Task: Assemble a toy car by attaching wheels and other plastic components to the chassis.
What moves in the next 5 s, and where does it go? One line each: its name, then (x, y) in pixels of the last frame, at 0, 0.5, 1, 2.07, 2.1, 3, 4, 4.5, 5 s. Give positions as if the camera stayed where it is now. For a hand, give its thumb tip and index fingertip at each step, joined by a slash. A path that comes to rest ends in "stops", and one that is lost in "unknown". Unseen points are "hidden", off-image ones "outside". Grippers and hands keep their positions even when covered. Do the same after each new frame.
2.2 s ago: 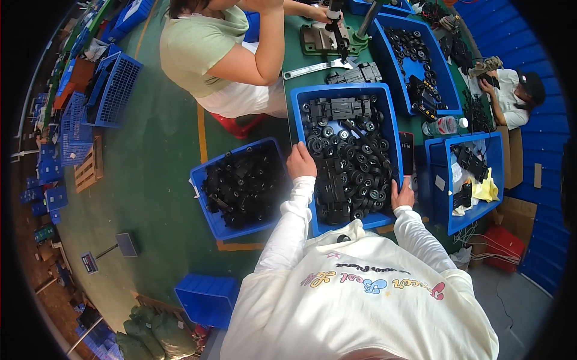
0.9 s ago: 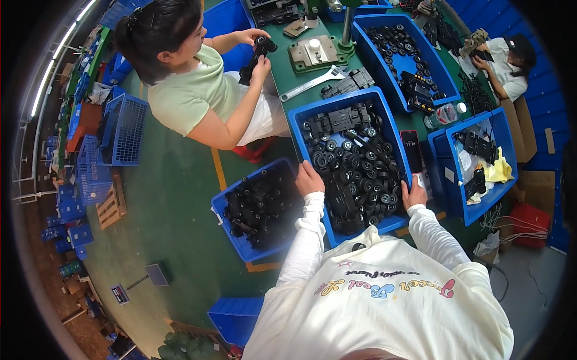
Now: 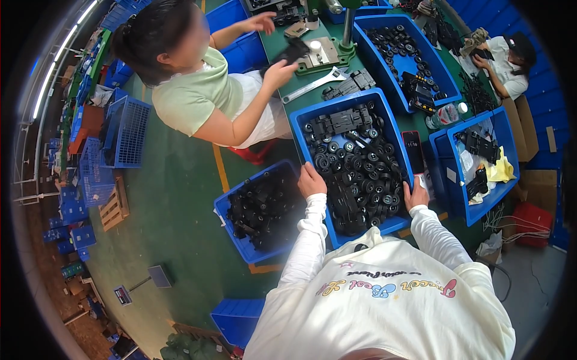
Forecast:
black toy car chassis with two wheels: (288, 57) (288, 57) (288, 57) (288, 57) (288, 57) (288, 57) (288, 57) (350, 84) (355, 82)
left hand: (308, 162)/(311, 167) (308, 162)/(311, 168) (307, 163)/(311, 168) (308, 162)/(311, 167) (308, 162)/(311, 167) (307, 168)/(308, 170) (315, 163)/(305, 160) (351, 86)/(343, 76) (353, 82)/(349, 80)

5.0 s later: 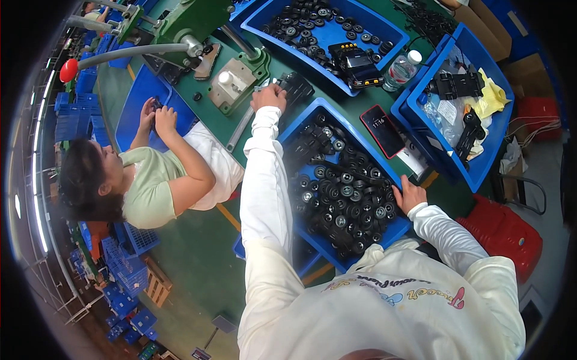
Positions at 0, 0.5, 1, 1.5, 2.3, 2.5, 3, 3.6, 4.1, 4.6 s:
black toy car chassis with two wheels: (285, 90) (286, 126) (311, 196) (325, 201) (340, 216) (343, 209) (318, 223) (327, 250) (322, 259) (324, 271)
left hand: (283, 92)/(279, 92) (268, 122)/(274, 114) (297, 199)/(306, 179) (308, 205)/(304, 197) (315, 227)/(316, 225) (313, 223)/(311, 220) (308, 214)/(327, 196) (316, 239)/(359, 237) (301, 253)/(351, 248) (318, 262)/(337, 280)
right hand: (395, 187)/(403, 182) (396, 185)/(404, 179) (396, 183)/(405, 178) (396, 183)/(405, 177) (396, 183)/(405, 178) (396, 183)/(405, 178) (396, 183)/(404, 178) (396, 183)/(405, 176) (398, 183)/(404, 164) (348, 261)/(343, 237)

